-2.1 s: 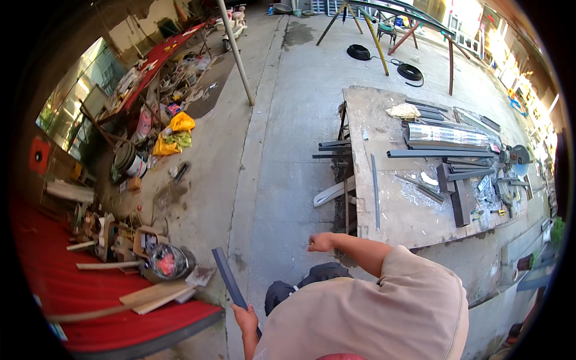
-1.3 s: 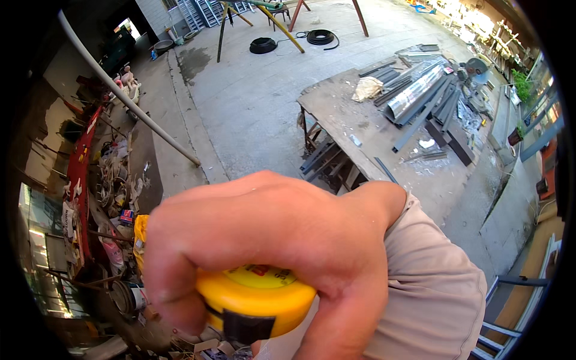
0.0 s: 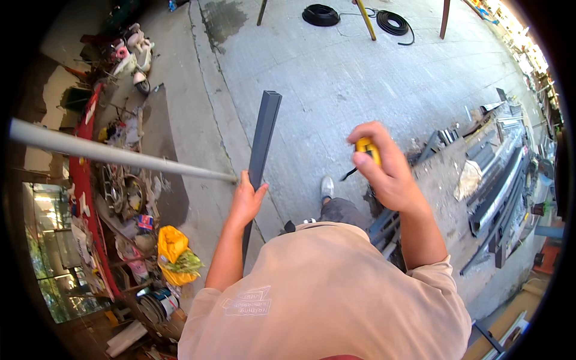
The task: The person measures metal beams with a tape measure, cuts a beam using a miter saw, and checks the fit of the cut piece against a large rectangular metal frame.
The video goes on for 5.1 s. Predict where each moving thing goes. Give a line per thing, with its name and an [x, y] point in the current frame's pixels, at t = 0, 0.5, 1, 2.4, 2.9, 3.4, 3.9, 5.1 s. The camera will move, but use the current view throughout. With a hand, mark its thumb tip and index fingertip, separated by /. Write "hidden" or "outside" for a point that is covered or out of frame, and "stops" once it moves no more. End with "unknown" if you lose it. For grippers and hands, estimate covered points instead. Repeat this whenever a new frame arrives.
yellow tape measure: [366, 151] [282, 78] [256, 18] outside outside outside outside outside
long gray metal beam: [262, 162] [275, 78] [248, 18] outside outside outside outside outside
long gray metal beam: [255, 164] [269, 84] [216, 52] outside outside outside stops
left hand: [266, 186]/[253, 176] [274, 103]/[270, 93] [223, 56]/[219, 54] outside outside outside outside outside
right hand: [353, 160]/[353, 141] [268, 81]/[271, 79] [244, 18]/[249, 21] outside outside outside outside outside

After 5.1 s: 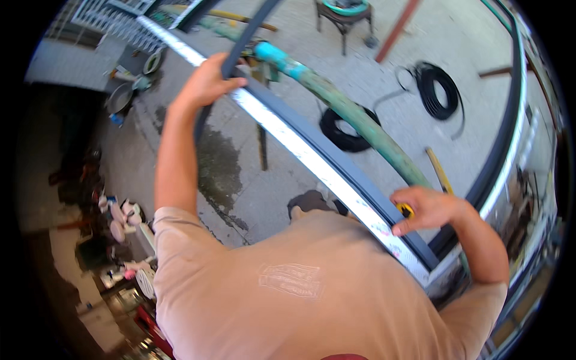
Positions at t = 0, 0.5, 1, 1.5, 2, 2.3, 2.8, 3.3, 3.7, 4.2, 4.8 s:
yellow tape measure: [406, 211] [406, 202] [404, 202] [405, 203] [404, 210] [395, 204] [404, 204] [404, 204] [405, 204] [447, 209] [449, 326]
long gray metal beam: [311, 135] [316, 167] [315, 162] [315, 163] [314, 161] [311, 150] [291, 106] [286, 100] [288, 101] [315, 128] [315, 128]
long gray metal beam: [229, 65] [204, 58] [207, 57] [207, 59] [211, 59] [222, 75] [239, 80] [239, 79] [238, 81] [234, 78] [465, 170]
left hand: [241, 82]/[239, 64] [220, 70]/[221, 60] [222, 69]/[224, 58] [223, 70]/[223, 62] [226, 69]/[227, 60] [231, 96]/[237, 71] [241, 109]/[249, 74] [242, 107]/[248, 71] [244, 109]/[246, 73] [237, 105]/[238, 74] [436, 179]/[480, 161]
right hand: [394, 236]/[393, 212] [377, 228]/[388, 209] [373, 226]/[383, 207] [376, 229]/[383, 208] [379, 231]/[388, 212] [381, 234]/[390, 216] [394, 229]/[390, 215] [393, 231]/[400, 214] [393, 231]/[399, 215] [425, 222]/[435, 206] [443, 326]/[447, 316]

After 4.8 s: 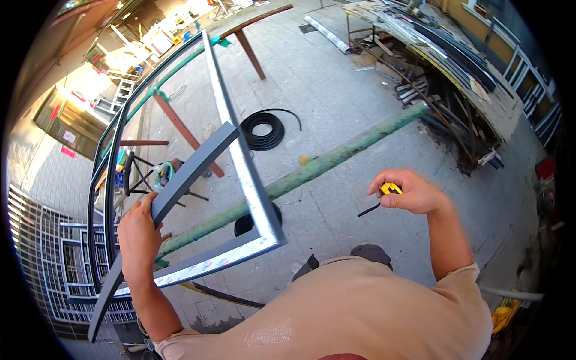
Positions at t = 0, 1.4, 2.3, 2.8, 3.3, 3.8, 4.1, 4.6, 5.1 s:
yellow tape measure: [391, 190] hidden hidden [362, 22] outside outside [251, 8] [271, 24] [231, 45]
long gray metal beam: [160, 207] [421, 42] [357, 38] [332, 19] outside [275, 3] [256, 9] [207, 22] [176, 50]
left hand: [158, 228]/[153, 199] [417, 43]/[422, 39] [362, 39]/[357, 37] [338, 19]/[332, 20] [309, 0]/[304, 2] outside/[271, 0] outside/[255, 1] [213, 19]/[209, 21] [183, 46]/[185, 49]
right hand: [380, 204]/[375, 195] [457, 234]/[457, 239] [437, 94]/[439, 98] [361, 24]/[360, 25] outside outside [244, 5]/[244, 10] [264, 26]/[267, 28] [226, 48]/[229, 48]

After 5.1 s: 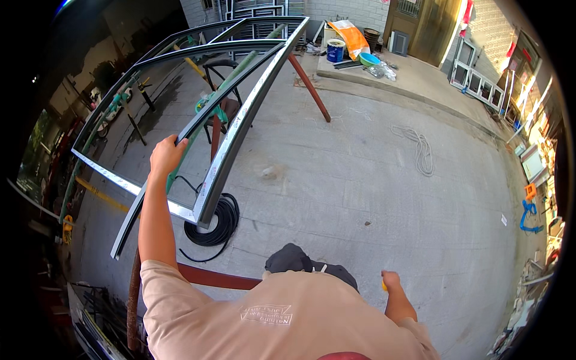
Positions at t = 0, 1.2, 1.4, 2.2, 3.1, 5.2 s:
yellow tape measure: [384, 285] [352, 152] [340, 130] hidden hidden [276, 64]
long gray metal beam: [196, 123] [246, 102] [249, 99] [256, 85] [248, 107] [249, 117]
left hand: [186, 140]/[179, 145] [228, 134]/[223, 135] [229, 136]/[224, 136] [236, 123]/[232, 132] [237, 121]/[238, 129] [244, 146]/[233, 143]
right hand: [382, 274]/[383, 278] [341, 145]/[344, 150] [329, 124]/[333, 129] [267, 73]/[262, 69] [265, 69]/[263, 71] [281, 73]/[265, 71]

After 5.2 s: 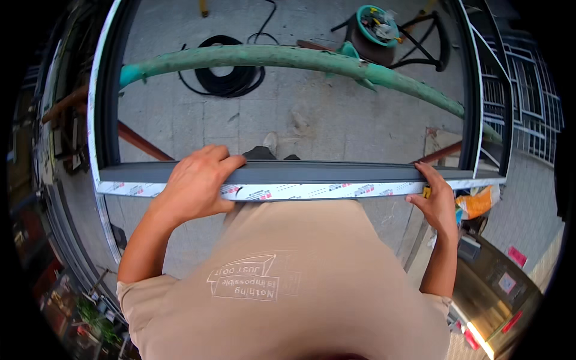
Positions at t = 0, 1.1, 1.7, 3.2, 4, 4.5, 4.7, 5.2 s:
yellow tape measure: [427, 192] hidden hidden hidden hidden hidden hidden [452, 190]
long gray metal beam: [301, 172] [399, 163] [424, 159] [400, 157] [402, 162] [414, 160] [414, 157] [401, 175]
left hand: [226, 196]/[235, 166] [318, 194]/[336, 156] [466, 164]/[455, 153] [462, 175]/[451, 167] [461, 179]/[450, 166] [457, 166]/[450, 152] [440, 172]/[431, 142] [352, 177]/[366, 157]
right hand: [408, 201]/[419, 167] [439, 183]/[445, 168] [442, 185]/[449, 168] [450, 195]/[450, 178] [451, 195]/[451, 178] [446, 187]/[452, 170] [447, 187]/[452, 170] [444, 184]/[457, 165]

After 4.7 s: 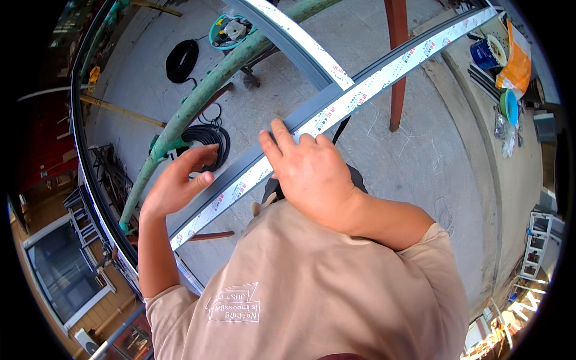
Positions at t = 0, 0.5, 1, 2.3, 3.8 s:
yellow tape measure: hidden [310, 155] [341, 124] [372, 138] [294, 244]
long gray metal beam: [252, 155] [187, 214] [136, 275] stops
left hand: [217, 178]/[214, 147] [196, 223]/[182, 210] [171, 244]/[158, 240] [172, 244]/[165, 240] [161, 257]/[151, 253]
right hand: [283, 166]/[272, 137] [299, 155]/[277, 121] [336, 124]/[313, 89] [366, 144]/[381, 125] [274, 240]/[290, 224]

